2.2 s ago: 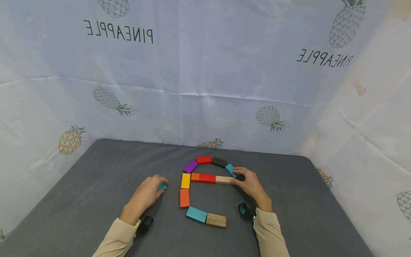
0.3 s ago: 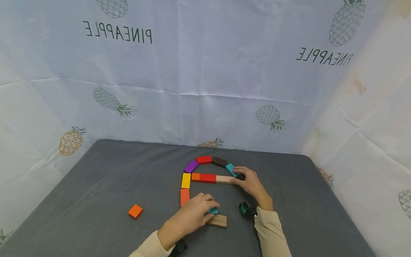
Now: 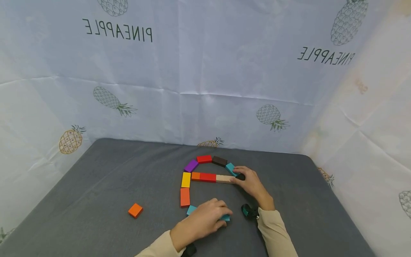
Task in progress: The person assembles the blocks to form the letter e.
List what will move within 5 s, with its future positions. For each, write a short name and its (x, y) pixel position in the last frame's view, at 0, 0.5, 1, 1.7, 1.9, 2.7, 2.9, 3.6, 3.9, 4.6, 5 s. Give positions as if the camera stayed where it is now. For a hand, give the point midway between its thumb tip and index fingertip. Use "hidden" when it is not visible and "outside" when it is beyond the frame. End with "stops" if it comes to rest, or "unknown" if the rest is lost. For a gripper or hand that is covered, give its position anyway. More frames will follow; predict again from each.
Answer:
small square light blue block: (225, 218) (235, 222) stops
small square orange block: (136, 211) (136, 211) (136, 211) (136, 211) (136, 211) (136, 211) (136, 210) (139, 209) (139, 208) (145, 207) (149, 207)
left hand: (229, 225) (238, 228) (236, 231) (212, 223) (203, 218) (178, 208) (174, 208) (158, 210) (151, 212) stops

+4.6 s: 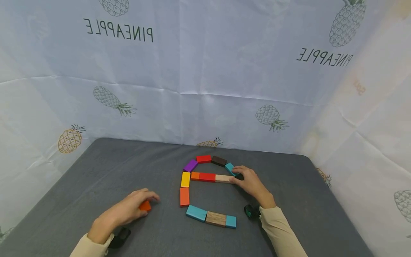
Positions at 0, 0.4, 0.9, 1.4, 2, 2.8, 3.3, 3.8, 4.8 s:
small square orange block: (145, 206) (149, 206) (157, 209) (169, 205) (190, 204) (217, 209) (233, 217) (243, 223) (241, 224)
left hand: (151, 212) (151, 212) (156, 215) (170, 211) (190, 209) (218, 214) (235, 222) (245, 228) (235, 227)

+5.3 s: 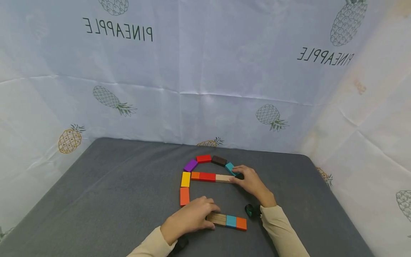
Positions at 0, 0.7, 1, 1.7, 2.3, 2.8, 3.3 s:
left hand: (218, 225) (209, 224) (209, 224) (201, 215) (237, 228) (243, 230) (243, 230)

